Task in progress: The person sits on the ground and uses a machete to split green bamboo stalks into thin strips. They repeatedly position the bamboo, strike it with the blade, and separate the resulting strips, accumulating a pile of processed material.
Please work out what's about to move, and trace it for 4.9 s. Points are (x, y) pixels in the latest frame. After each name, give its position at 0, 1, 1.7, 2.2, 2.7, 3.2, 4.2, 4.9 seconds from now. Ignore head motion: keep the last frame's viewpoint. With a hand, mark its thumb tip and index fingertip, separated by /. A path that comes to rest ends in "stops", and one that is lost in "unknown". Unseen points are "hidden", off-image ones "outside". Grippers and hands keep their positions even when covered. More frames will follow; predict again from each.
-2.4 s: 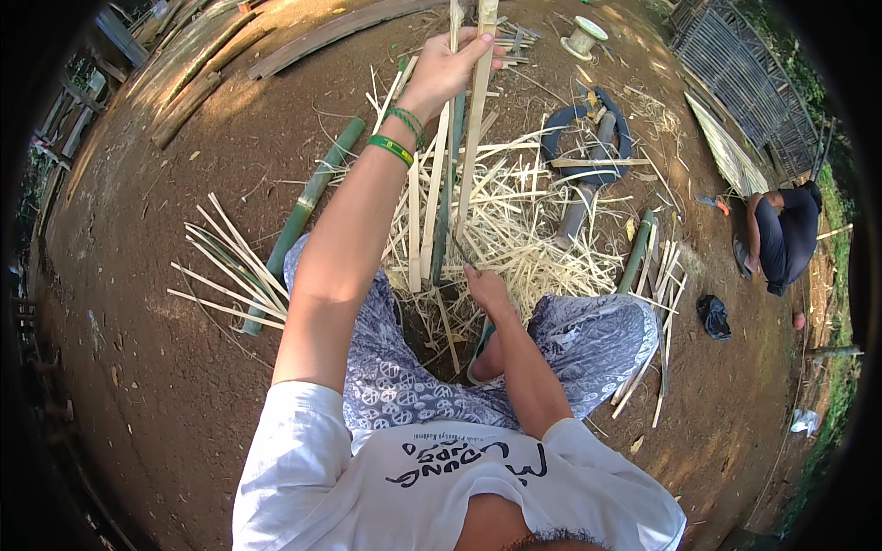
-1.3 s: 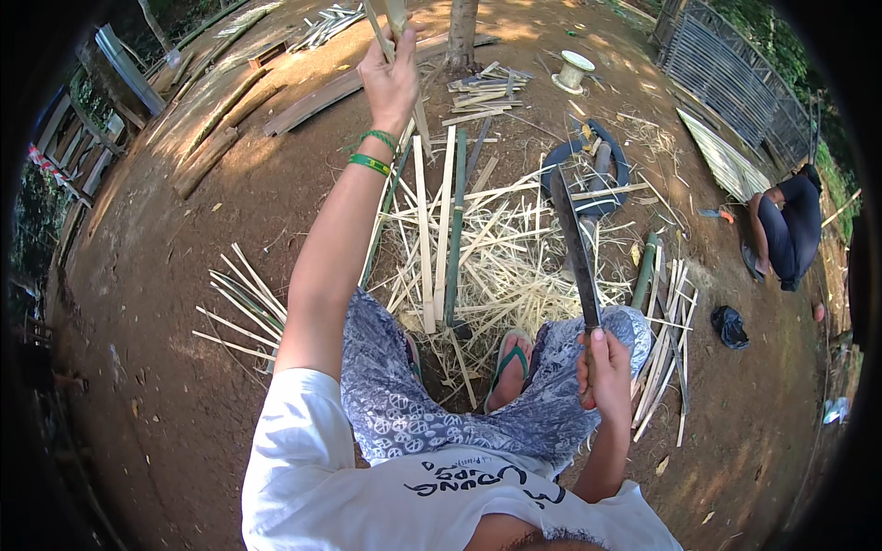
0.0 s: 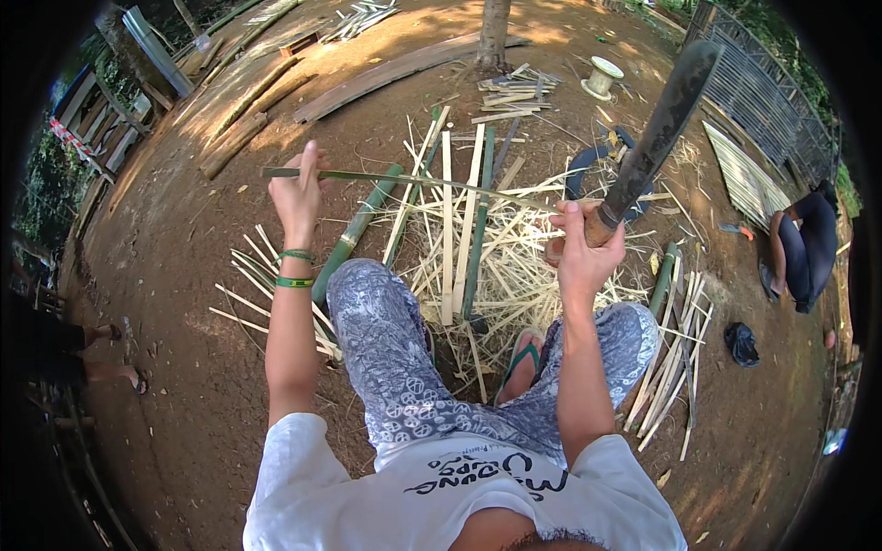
machete with wooden handle: (645, 158) (647, 222) (544, 243) (518, 245) (504, 242) (484, 250) (487, 245) (505, 243)
thin green-skinned bamboo strip: (427, 182) (510, 220) (495, 230) (493, 228) (490, 224) (496, 235) stops
left hand: (311, 142)/(322, 154) (428, 234)/(421, 188) (498, 259)/(519, 242) (495, 258)/(517, 245) (496, 271)/(512, 245) (488, 279)/(498, 261) (488, 277)/(498, 255) (478, 273)/(495, 256)
right hand: (575, 204)/(583, 205) (571, 241)/(587, 237) (555, 344)/(550, 304) (539, 337)/(532, 302) (526, 336)/(526, 300) (513, 343)/(517, 306) (513, 330)/(526, 281) (527, 320)/(508, 285)

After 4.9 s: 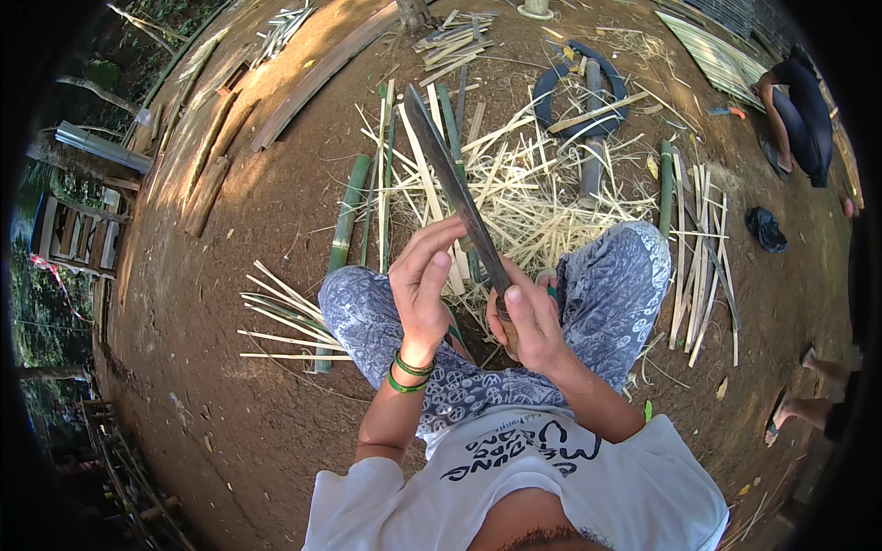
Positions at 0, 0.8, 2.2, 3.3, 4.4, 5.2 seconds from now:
right hand: (511, 285)/(486, 250) (502, 291)/(485, 253) (508, 285)/(473, 264) (513, 298)/(483, 268) stops

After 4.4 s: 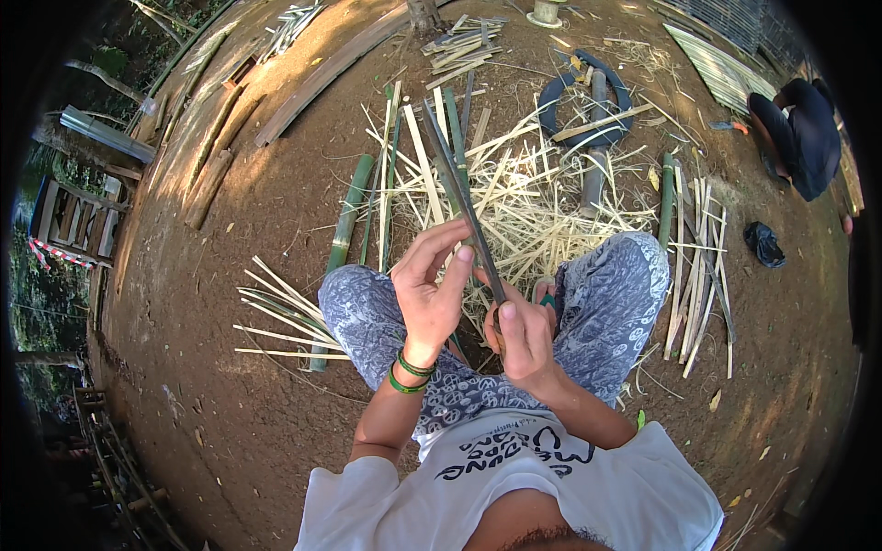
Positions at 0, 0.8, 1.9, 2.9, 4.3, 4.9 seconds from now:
machete with wooden handle: (467, 214) (466, 213) (461, 214) (500, 211) (450, 149) (455, 173)
thin green-skinned bamboo strip: (453, 197) (454, 196) hidden hidden (436, 128) (440, 128)
left hand: (465, 249)/(467, 227) (447, 255)/(462, 228) (412, 227)/(404, 169) (676, 108)/(729, 31) (416, 109)/(426, 91) (426, 103)/(427, 79)
right hand: (506, 302)/(483, 274) (510, 298)/(486, 269) (499, 299)/(488, 265) (513, 249)/(497, 235) (468, 153)/(427, 185) (459, 178)/(460, 203)

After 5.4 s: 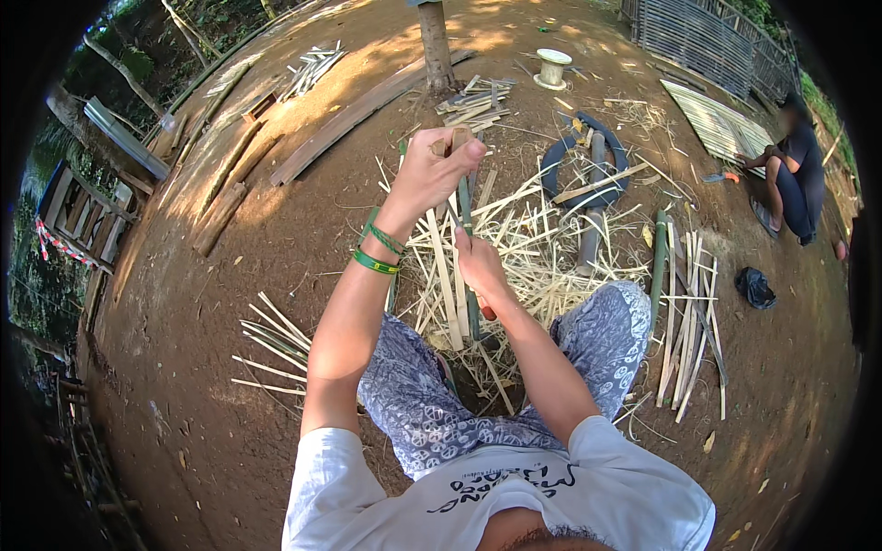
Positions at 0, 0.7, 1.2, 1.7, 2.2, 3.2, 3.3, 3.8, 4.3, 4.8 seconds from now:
machete with wooden handle: (462, 227) (456, 230) (531, 209) (508, 284) (503, 265) (502, 276) (509, 276) (497, 289) (493, 278) (492, 277)
thin green-skinned bamboo strip: (448, 158) (450, 205) (520, 183) (492, 228) (468, 197) (481, 208) (493, 210) (479, 221) (473, 191) (481, 185)
left hand: (480, 135)/(469, 170) (399, 53)/(422, 121) (450, 39)/(480, 111) (462, 61)/(480, 111) (465, 72)/(490, 60) (454, 63)/(469, 58) (473, 59)/(489, 56) (488, 48)/(479, 23) (476, 70)/(498, 58) (498, 64)/(492, 42)
right hand: (460, 229)/(462, 255) (479, 261)/(477, 286) (537, 238)/(553, 243) (511, 320)/(520, 326) (514, 309)/(520, 333) (512, 299)/(515, 326) (518, 298)/(517, 326) (497, 301)/(510, 325) (499, 291)/(504, 322) (495, 289)/(499, 314)

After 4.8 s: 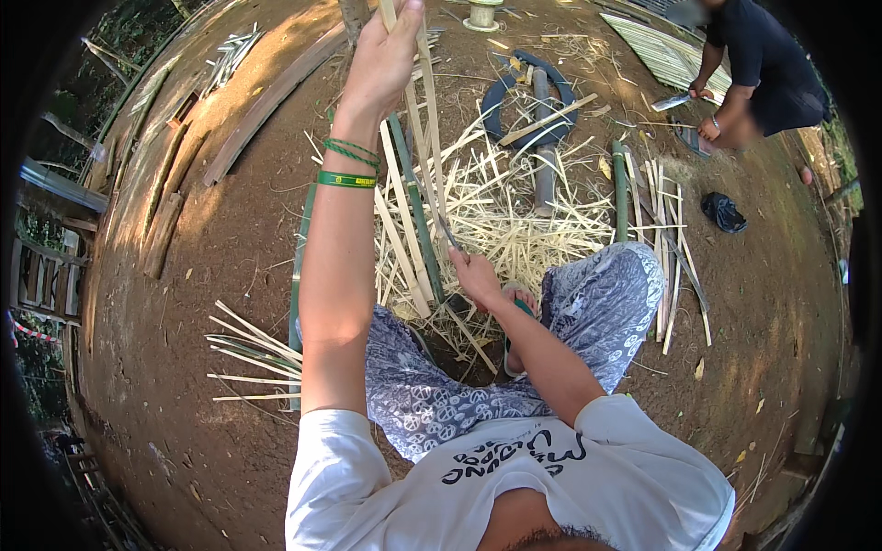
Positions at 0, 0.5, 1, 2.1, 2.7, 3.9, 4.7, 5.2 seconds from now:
machete with wooden handle: (448, 234) (445, 234) (457, 255) hidden (464, 240) (486, 233) (475, 245) (478, 253)
thin green-skinned bamboo strip: (419, 138) (409, 148) (456, 258) (472, 141) (152, 228) (326, 231) stops
left hand: outside outside (279, 29)/outside (540, 123)/(546, 100) unknown
right hand: (453, 246)/(463, 272) (452, 246)/(465, 273) (467, 268)/(478, 286) (465, 233)/(467, 235) (480, 251)/(494, 263) (483, 255)/(494, 272) (470, 272)/(482, 286) (478, 278)/(488, 289)

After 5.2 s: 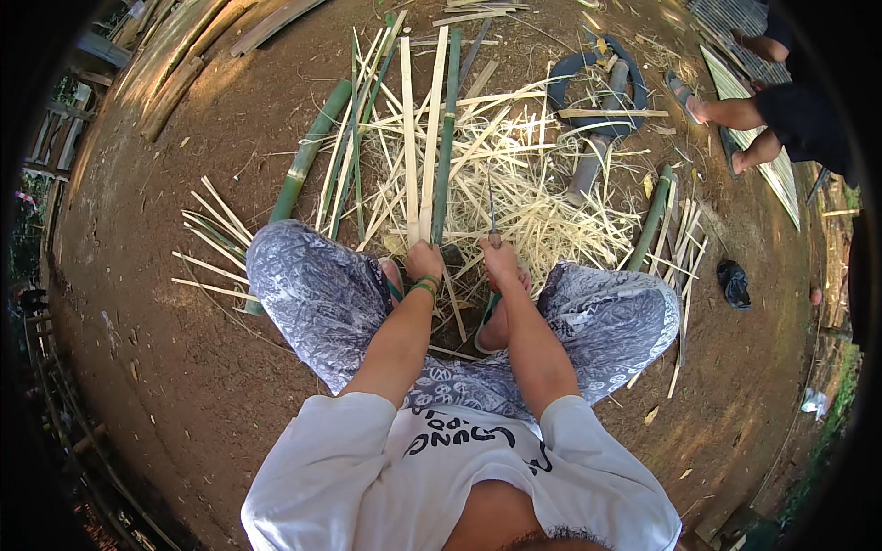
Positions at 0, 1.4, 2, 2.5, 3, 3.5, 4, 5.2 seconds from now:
machete with wooden handle: (492, 214) (495, 209) (508, 178) (615, 130) (610, 216) (490, 246) (482, 234) (503, 232)
wide green bamboo slat: (446, 141) (447, 132) (460, 115) (479, 170) (479, 219) (466, 261) (481, 239) (485, 225)
left hand: (435, 247)/(429, 250) (440, 226)/(436, 226) (465, 203)/(459, 179) (484, 250)/(499, 212) (489, 284)/(495, 275) (479, 333)/(484, 338) (481, 330)/(494, 328) (490, 316)/(490, 312)
right hand: (482, 239)/(488, 253) (486, 246)/(491, 257) (484, 200)/(485, 212) (549, 220)/(547, 203) (582, 428)/(564, 321) (544, 445)/(526, 340) (531, 436)/(535, 342) (545, 430)/(535, 343)

